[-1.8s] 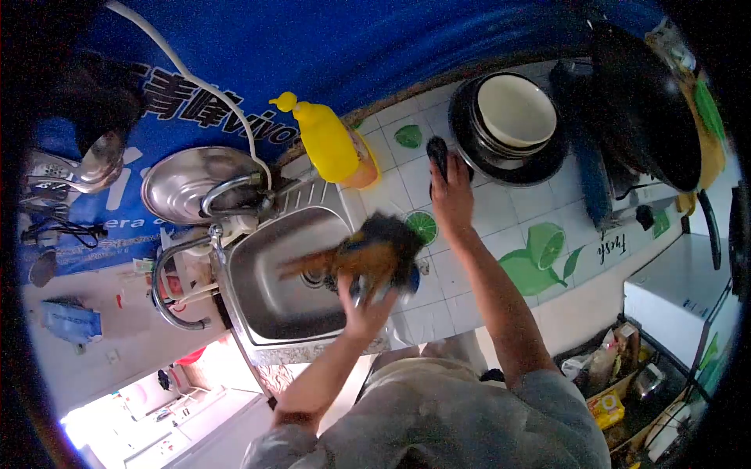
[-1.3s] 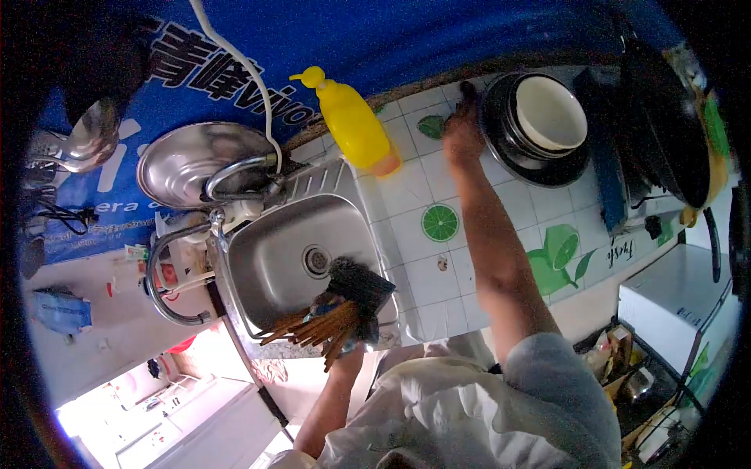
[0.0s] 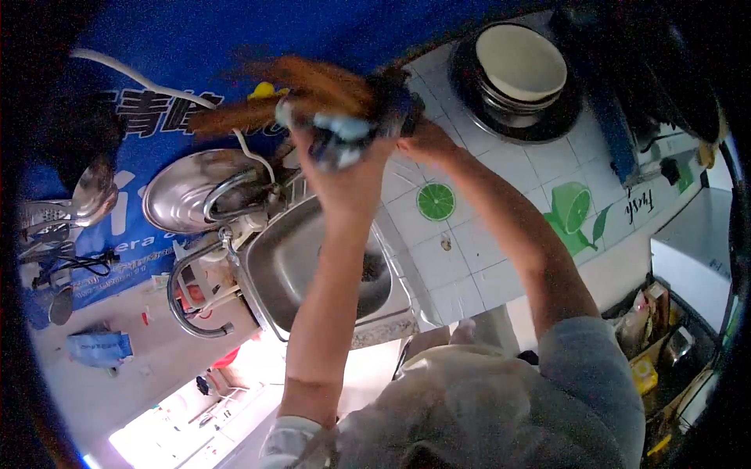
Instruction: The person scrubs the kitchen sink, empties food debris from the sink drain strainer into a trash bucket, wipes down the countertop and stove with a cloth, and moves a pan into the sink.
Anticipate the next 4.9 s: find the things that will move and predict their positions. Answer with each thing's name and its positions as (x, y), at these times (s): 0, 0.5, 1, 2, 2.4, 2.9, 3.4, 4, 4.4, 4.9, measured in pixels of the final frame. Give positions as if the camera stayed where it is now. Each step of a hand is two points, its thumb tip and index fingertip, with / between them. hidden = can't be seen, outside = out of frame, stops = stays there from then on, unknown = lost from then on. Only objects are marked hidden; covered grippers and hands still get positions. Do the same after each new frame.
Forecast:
black chopstick holder with chopsticks: (352, 115) (378, 91) (390, 86) stops
dark blue cloth: hidden (501, 154) (544, 166) (525, 243) (395, 276) (508, 274) (334, 308) (282, 343) (269, 330) (268, 308)
left hand: (389, 131)/(329, 107) (406, 103)/(361, 86) (427, 83)/(362, 77) (381, 323)/(372, 309) (338, 366)/(331, 358) (320, 368)/(312, 361) (319, 357)/(314, 345) (261, 344)/(267, 335) (266, 311)/(269, 300) (247, 291)/(259, 302)
right hand: (401, 138)/(385, 118) (494, 182)/(491, 158) (536, 201)/(537, 176) (510, 282)/(519, 254) (392, 302)/(385, 283) (495, 297)/(502, 282) (338, 304)/(330, 286) (281, 337)/(282, 319) (270, 350)/(249, 333) (345, 311)/(344, 298)

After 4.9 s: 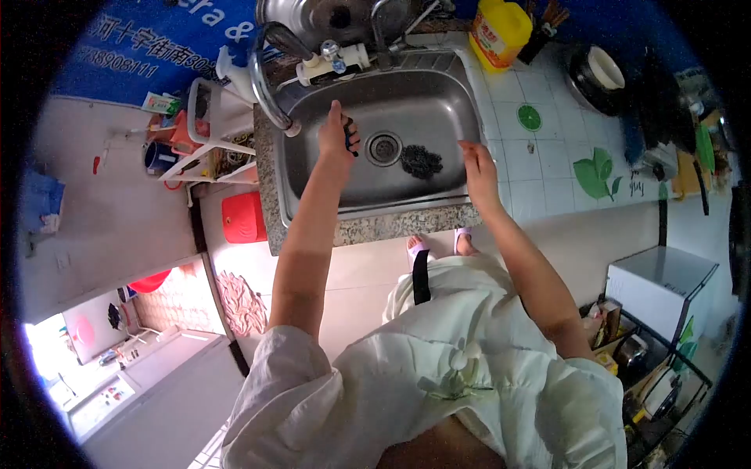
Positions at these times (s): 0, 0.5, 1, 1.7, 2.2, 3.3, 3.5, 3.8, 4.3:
dark blue cloth: (349, 134) (339, 133) (339, 146) (378, 137) (389, 146) (591, 156) (604, 153) (611, 163) (612, 137)
metal basin with stacked bowls: (598, 79) (598, 79) (598, 79) (598, 79) (598, 79) (598, 79) (598, 79) (600, 78) (577, 103)
left hand: (337, 103)/(343, 122) (326, 107)/(331, 124) (339, 119)/(344, 135) (368, 134)/(360, 120) (354, 146)/(353, 133) (581, 106)/(575, 105) (582, 99)/(578, 102) (587, 97)/(584, 100) (552, 135)/(546, 129)
right hand: (467, 153)/(463, 144) (465, 156)/(459, 150) (456, 157)/(455, 151) (400, 116)/(412, 105) (408, 122)/(420, 103) (571, 158)/(579, 135) (594, 154)/(601, 136) (601, 166)/(608, 149) (600, 129)/(608, 117)

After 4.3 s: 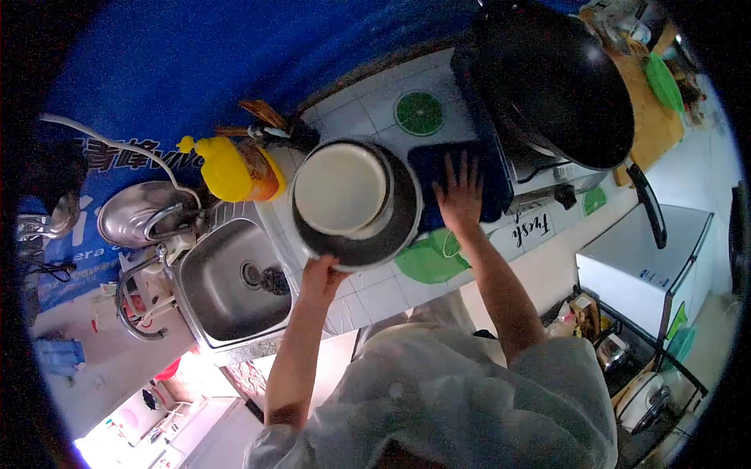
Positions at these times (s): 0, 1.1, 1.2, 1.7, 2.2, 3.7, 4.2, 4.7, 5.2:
dark blue cloth: (460, 185) (430, 93) (404, 99) (421, 83) (365, 113) (401, 177) (425, 120) (423, 102) (427, 222)
metal basin with stacked bowls: (353, 200) (336, 270) (335, 271) (335, 270) (334, 270) (336, 272) (335, 272) (334, 273) (338, 262)
left hand: (332, 258)/(333, 246) (328, 312)/(330, 301) (328, 313)/(330, 304) (319, 311)/(329, 301) (323, 312)/(330, 303) (322, 310)/(333, 303) (330, 316)/(334, 306) (327, 314)/(332, 305) (324, 309)/(323, 297)
right hand: (436, 184)/(449, 158) (402, 90)/(418, 70) (374, 102)/(383, 78) (406, 80)/(418, 62) (354, 128)/(351, 110) (386, 207)/(374, 181) (415, 131)/(418, 104) (413, 104)/(422, 80) (424, 248)/(404, 226)

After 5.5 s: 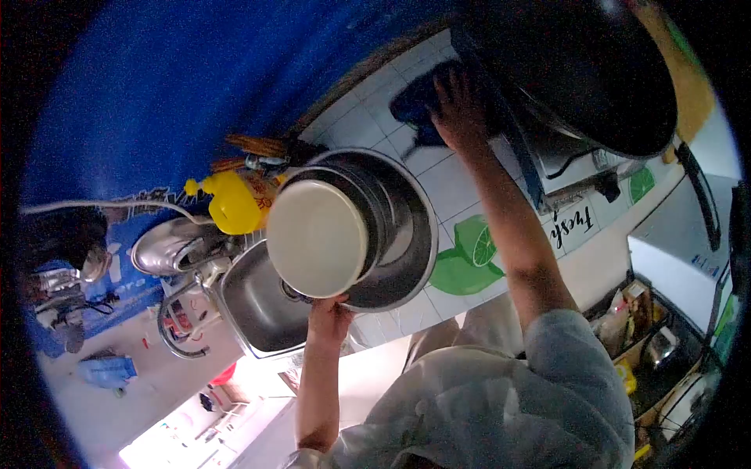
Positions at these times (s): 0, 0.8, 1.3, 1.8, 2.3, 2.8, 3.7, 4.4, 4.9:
dark blue cloth: (440, 106) (484, 210) (459, 263) (504, 231) (505, 228) (431, 230) (495, 264) (354, 306) (317, 258)
metal basin with stacked bowls: (346, 232) (375, 131) (389, 115) stops
left hand: (342, 294)/(338, 275) (358, 200)/(358, 184) (381, 175)/(384, 169) (385, 172)/(390, 164) (270, 166)/(281, 152) (312, 176)/(303, 169) (340, 351)/(335, 340) (381, 319)/(359, 300) (346, 270)/(327, 249)
right hand: (435, 111)/(437, 80) (477, 227)/(467, 197) (457, 287)/(442, 262) (497, 248)/(495, 211) (499, 248)/(495, 212) (407, 270)/(404, 234) (470, 271)/(485, 249) (423, 331)/(422, 317) (523, 344)/(527, 330)

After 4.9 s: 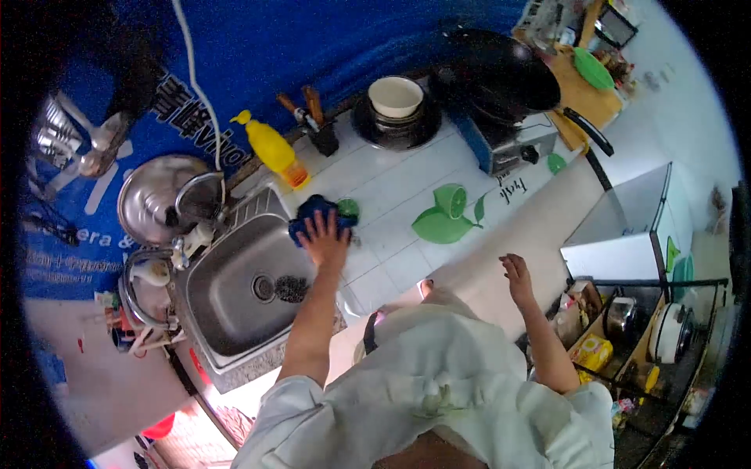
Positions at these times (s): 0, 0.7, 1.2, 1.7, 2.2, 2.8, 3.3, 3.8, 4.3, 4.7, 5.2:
dark blue cloth: (320, 220) (322, 266) (322, 261) (343, 265) (444, 240) (475, 212) (491, 196) (539, 168) (569, 164) (543, 102) (542, 128)
left hand: (346, 232)/(331, 211) (329, 281)/(327, 263) (336, 279)/(326, 260) (377, 268)/(372, 248) (457, 249)/(446, 230) (489, 228)/(487, 202) (466, 230)/(468, 209) (454, 230)/(453, 210) (512, 181)/(510, 154) (518, 174)/(516, 141) (520, 175)/(516, 141)
right hand: (507, 261)/(505, 257) (500, 357)/(489, 358) (492, 424)/(486, 425) (522, 355)/(525, 352) (495, 261)/(490, 255) (506, 227)/(503, 207) (474, 212)/(474, 190) (531, 167)/(538, 161) (579, 149)/(575, 142) (536, 117)/(538, 105) (543, 130)/(544, 113)

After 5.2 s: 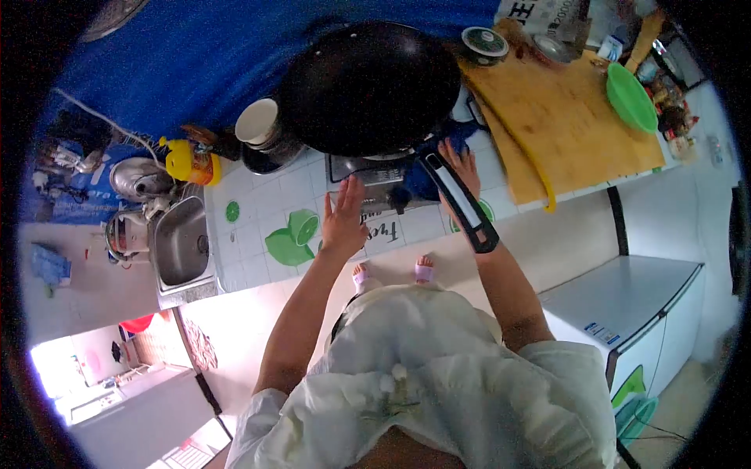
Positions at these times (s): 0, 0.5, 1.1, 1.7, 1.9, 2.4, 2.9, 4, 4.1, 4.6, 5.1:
dark blue cloth: (432, 166) (428, 161) (431, 156) (426, 168) (426, 168) (429, 166) (457, 163) (472, 160) (468, 161) (473, 162) (481, 162)
black wok with long handle: (368, 89) (368, 89) (363, 93) (214, 213) (178, 257) (169, 250) (174, 253) (182, 240) stops
left hand: (362, 225)/(360, 183) (404, 206)/(400, 191) (417, 203)/(411, 209) (262, 332)/(258, 330) (224, 333)/(222, 333) (194, 303)/(194, 305) (197, 314)/(194, 315) (194, 304)/(191, 301) (195, 302)/(193, 301) (134, 274)/(126, 262) (131, 272)/(125, 259)
right hand: (437, 168)/(442, 144) (426, 180)/(435, 158) (424, 180)/(431, 155) (429, 180)/(431, 157) (426, 177)/(430, 154) (430, 174)/(432, 152) (457, 169)/(459, 149) (476, 161)/(477, 142) (475, 162)/(476, 143) (473, 163)/(478, 144) (482, 165)/(485, 146)

